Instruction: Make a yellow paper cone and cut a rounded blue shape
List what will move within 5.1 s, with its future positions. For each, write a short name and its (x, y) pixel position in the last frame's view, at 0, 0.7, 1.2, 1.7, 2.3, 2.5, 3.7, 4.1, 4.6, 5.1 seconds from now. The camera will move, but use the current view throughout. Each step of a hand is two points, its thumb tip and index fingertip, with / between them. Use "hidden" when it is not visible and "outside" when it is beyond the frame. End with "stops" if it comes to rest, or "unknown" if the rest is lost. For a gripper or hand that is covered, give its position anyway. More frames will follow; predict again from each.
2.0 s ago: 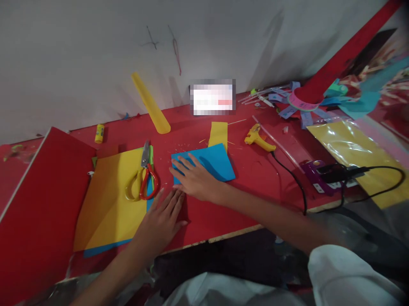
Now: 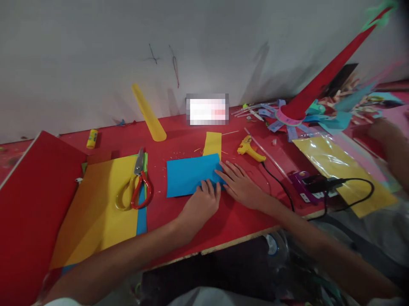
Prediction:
folded blue paper sheet: (194, 175) (152, 168) (189, 153) (202, 131) (184, 156) (193, 161) (206, 149) (200, 155) (200, 159) (202, 160)
left hand: (209, 194)/(217, 184) (191, 162)/(194, 165) (162, 144)/(171, 149) (163, 128)/(160, 120) (176, 142)/(165, 122) (184, 144)/(177, 124) (194, 158)/(194, 160) (184, 149)/(183, 153) (185, 152)/(187, 146) (188, 151)/(195, 147)
right hand: (224, 185)/(215, 172) (204, 161)/(198, 163) (216, 150)/(212, 154) (229, 136)/(227, 144) (205, 153)/(205, 159) (206, 154)/(211, 161) (218, 145)/(216, 144) (220, 144)/(211, 148) (216, 145)/(222, 157) (219, 144)/(221, 152)

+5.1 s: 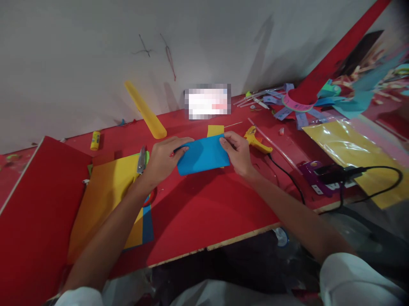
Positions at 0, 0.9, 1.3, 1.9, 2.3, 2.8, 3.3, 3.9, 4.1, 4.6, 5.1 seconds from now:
left hand: (188, 147)/(195, 142) (188, 147)/(196, 144) (188, 147)/(195, 143) (189, 148)/(196, 143) (188, 148)/(196, 144) (185, 145)/(188, 139) (187, 145)/(186, 140) (186, 145)/(185, 140) (185, 144)/(185, 141) (185, 143)/(187, 138) (184, 143)/(186, 137)
right hand: (220, 137)/(222, 146) (220, 137)/(221, 143) (220, 137)/(222, 144) (221, 137)/(222, 144) (220, 137)/(222, 143) (226, 132)/(228, 142) (226, 132)/(228, 141) (226, 133)/(227, 141) (224, 134)/(225, 138) (222, 136)/(218, 135) (220, 137)/(218, 134)

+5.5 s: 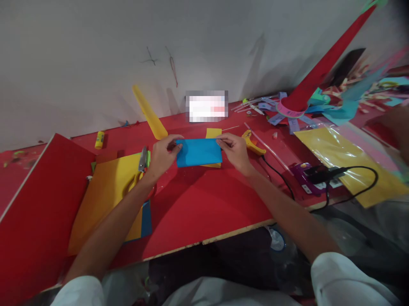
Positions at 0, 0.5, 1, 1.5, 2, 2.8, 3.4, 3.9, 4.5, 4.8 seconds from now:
folded blue paper sheet: (199, 153) (196, 158) (194, 167) (199, 161) (203, 150) (200, 146) (211, 138) (210, 141) (213, 138) (205, 144)
left hand: (182, 144)/(183, 139) (184, 146)/(185, 147) (189, 152)/(190, 156) (187, 144)/(187, 138) (189, 144)/(181, 141) (208, 158)/(200, 149) (210, 163)/(199, 145) (201, 160)/(193, 136) (212, 161)/(200, 139) (207, 156)/(198, 147)
right hand: (216, 140)/(215, 142) (212, 144)/(211, 147) (205, 156)/(207, 160) (205, 154)/(219, 159) (211, 144)/(224, 152) (212, 144)/(222, 155) (220, 136)/(229, 150) (217, 141)/(219, 153) (221, 138)/(227, 151) (214, 142)/(224, 154)

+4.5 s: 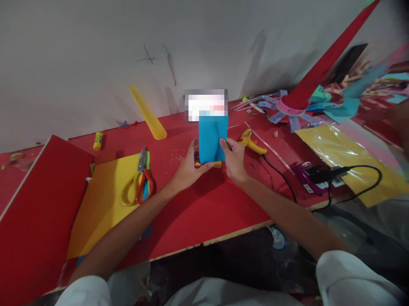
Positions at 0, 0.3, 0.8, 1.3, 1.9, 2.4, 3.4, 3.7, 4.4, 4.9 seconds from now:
folded blue paper sheet: (213, 138) (205, 144) (208, 142) (199, 150) (200, 151) (200, 153) (206, 161) (204, 161) (203, 163) (202, 171)
left hand: (212, 162)/(199, 139) (207, 156)/(198, 147) (205, 158)/(194, 157) (202, 159)/(198, 155) (194, 152)/(190, 153) (187, 147)/(186, 147) (198, 153)/(190, 163) (193, 149)/(188, 156) (197, 154)/(187, 166) (195, 160)/(187, 168)
right hand: (221, 138)/(227, 151) (214, 141)/(224, 154) (217, 138)/(228, 150) (210, 145)/(218, 156) (209, 145)/(221, 155) (209, 146)/(221, 155) (206, 149)/(213, 156) (205, 150)/(214, 158) (204, 152)/(209, 154) (203, 154)/(210, 161)

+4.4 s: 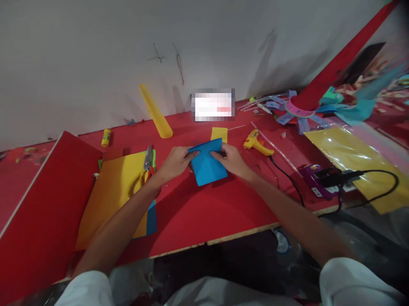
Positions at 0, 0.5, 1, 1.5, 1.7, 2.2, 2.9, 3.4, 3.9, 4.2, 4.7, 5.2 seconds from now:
folded blue paper sheet: (208, 162) (207, 170) (201, 177) (205, 169) (203, 174) (204, 180) (213, 161) stops
left hand: (202, 153)/(192, 165) (201, 159)/(192, 167) (196, 164)/(192, 172) (197, 153)/(195, 158) (200, 157)/(195, 166) (205, 158)/(204, 162) (188, 150)/(187, 154) (189, 150)/(187, 155) (191, 144)/(191, 152) (192, 147)/(193, 149) (187, 147)/(190, 150) (190, 151)/(189, 156)
right hand: (210, 151)/(215, 154) (208, 153)/(215, 161) (206, 159)/(205, 162) (211, 151)/(220, 161) (209, 152)/(215, 161) (206, 156)/(214, 166) (224, 138)/(231, 150) (224, 138)/(232, 150) (226, 136)/(231, 147) (226, 136)/(230, 147) (227, 134)/(231, 146) (225, 137)/(228, 148)

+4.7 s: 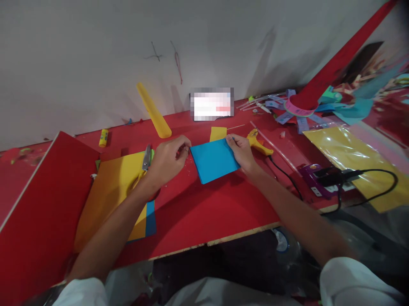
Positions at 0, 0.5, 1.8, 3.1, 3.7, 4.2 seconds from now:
folded blue paper sheet: (214, 161) (214, 160) (205, 179) (199, 185) (196, 187) (196, 183)
left hand: (187, 148)/(189, 150) (189, 152)/(188, 156) (202, 163)/(199, 168) (200, 165)/(199, 168) (199, 166)/(198, 169) (197, 159)/(195, 163)
right hand: (227, 134)/(231, 146) (225, 136)/(228, 148) (208, 156)/(211, 162) (204, 160)/(205, 163) (201, 163)/(205, 167) (202, 163)/(210, 167)

